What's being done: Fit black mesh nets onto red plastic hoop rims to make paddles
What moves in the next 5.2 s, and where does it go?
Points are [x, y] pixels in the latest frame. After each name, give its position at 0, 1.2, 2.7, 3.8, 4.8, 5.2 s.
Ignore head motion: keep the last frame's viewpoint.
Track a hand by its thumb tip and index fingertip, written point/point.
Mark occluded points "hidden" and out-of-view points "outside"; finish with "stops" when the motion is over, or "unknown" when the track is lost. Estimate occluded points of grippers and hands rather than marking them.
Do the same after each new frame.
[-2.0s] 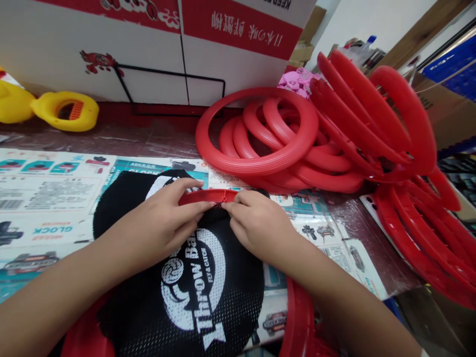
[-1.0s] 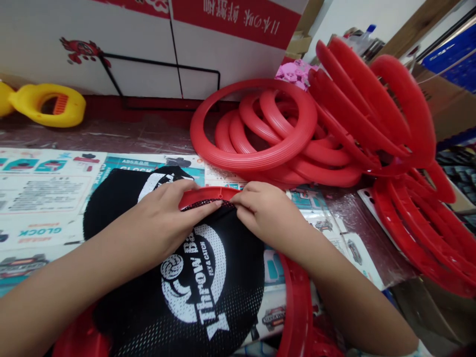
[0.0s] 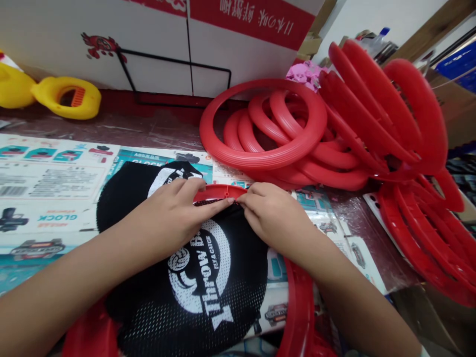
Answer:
red plastic hoop rim: [190, 299] [199, 292] [195, 296] [196, 294] [192, 296] [191, 300]
left hand: [200, 208]/[231, 197] [206, 203]/[213, 183] [207, 204]/[213, 195] [204, 206]/[220, 193] [198, 215]/[227, 198] [195, 216]/[227, 197]
right hand: [245, 202]/[241, 204] [229, 207]/[232, 205] [237, 202]/[224, 197] [235, 198]/[229, 199] [246, 198]/[236, 200] [242, 196]/[235, 198]

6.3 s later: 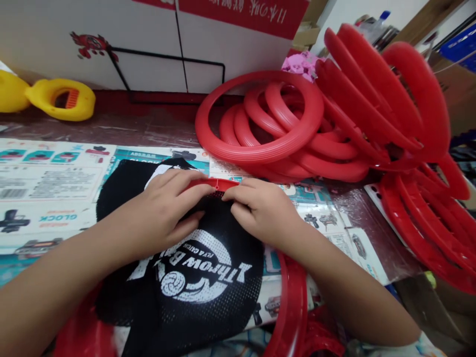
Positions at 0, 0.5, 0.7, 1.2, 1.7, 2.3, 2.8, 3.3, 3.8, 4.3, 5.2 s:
red plastic hoop rim: [184, 292] [184, 289] [185, 289] [175, 290] [174, 296] [178, 290] [176, 294] [181, 292] [204, 288] stops
black mesh net with Throw Ball logo: [190, 268] [192, 266] [192, 266] [183, 272] [183, 274] [184, 270] [185, 272] [183, 267] [200, 269] stops
left hand: [200, 210]/[214, 192] [200, 210]/[221, 192] [199, 210]/[220, 193] [189, 206]/[209, 194] [202, 210]/[218, 194] [201, 212]/[224, 197] [197, 204]/[214, 180] [183, 195]/[199, 183] [206, 206]/[216, 186] [207, 210]/[223, 188] [206, 210]/[221, 187]
right hand: [233, 198]/[222, 197] [238, 194]/[224, 195] [238, 195]/[227, 196] [227, 221]/[217, 218] [236, 204]/[225, 204] [240, 201]/[228, 203] [237, 206]/[236, 210] [227, 216]/[223, 212] [237, 197]/[228, 196] [237, 192]/[231, 193] [236, 191]/[233, 195]

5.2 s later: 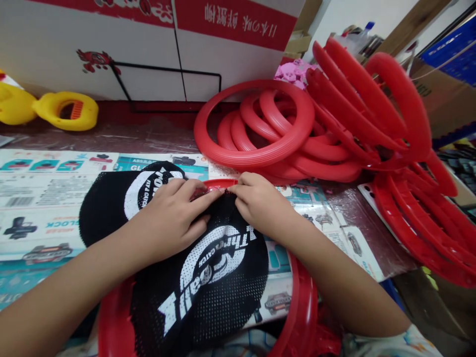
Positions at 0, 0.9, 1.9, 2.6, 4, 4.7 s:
red plastic hoop rim: [208, 288] [193, 288] stops
black mesh net with Throw Ball logo: [204, 270] [194, 275] [196, 276] [195, 280] [196, 277] [196, 275]
left hand: [205, 212]/[220, 189] [198, 198]/[200, 179] [204, 208]/[220, 191] [196, 205]/[207, 184] [202, 207]/[221, 191] [201, 208]/[222, 191]
right hand: [234, 193]/[232, 197] [224, 211]/[221, 207] [232, 196]/[228, 200] [228, 210]/[222, 203] [239, 197]/[229, 199] [238, 194]/[229, 197]

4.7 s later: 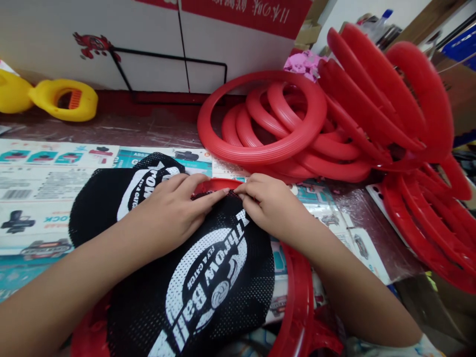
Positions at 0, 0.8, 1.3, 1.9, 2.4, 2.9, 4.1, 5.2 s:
red plastic hoop rim: [193, 291] [184, 288] [187, 295] [187, 293] [184, 293] [195, 293] [202, 287] [193, 291]
black mesh net with Throw Ball logo: [199, 276] [190, 276] [193, 279] [194, 276] [190, 278] [199, 281] [208, 274] [200, 279]
left hand: [204, 206]/[226, 189] [190, 197]/[200, 172] [201, 200]/[221, 184] [202, 201]/[222, 191] [195, 197]/[213, 181] [187, 197]/[194, 172] [201, 203]/[222, 181] [204, 206]/[222, 187]
right hand: [243, 192]/[234, 195] [234, 216]/[234, 220] [235, 197]/[229, 199] [237, 194]/[234, 199] [234, 210]/[228, 210] [231, 204]/[225, 205] [234, 186]/[233, 191] [244, 203]/[232, 205]

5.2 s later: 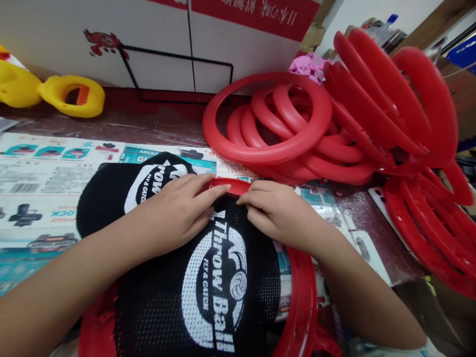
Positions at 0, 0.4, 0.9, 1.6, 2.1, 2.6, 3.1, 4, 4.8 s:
left hand: [208, 206]/[226, 187] [207, 206]/[230, 193] [208, 208]/[232, 188] [209, 207]/[233, 187] [209, 206]/[234, 186] [202, 196]/[204, 170] [210, 199]/[214, 182] [203, 199]/[219, 188] [199, 201]/[223, 191]
right hand: [248, 204]/[237, 206] [252, 192]/[241, 196] [250, 190]/[240, 193] [247, 189]/[238, 193] [246, 191]/[242, 196] [232, 212]/[234, 206] [237, 215]/[233, 217] [239, 204]/[224, 203] [239, 193]/[234, 195]

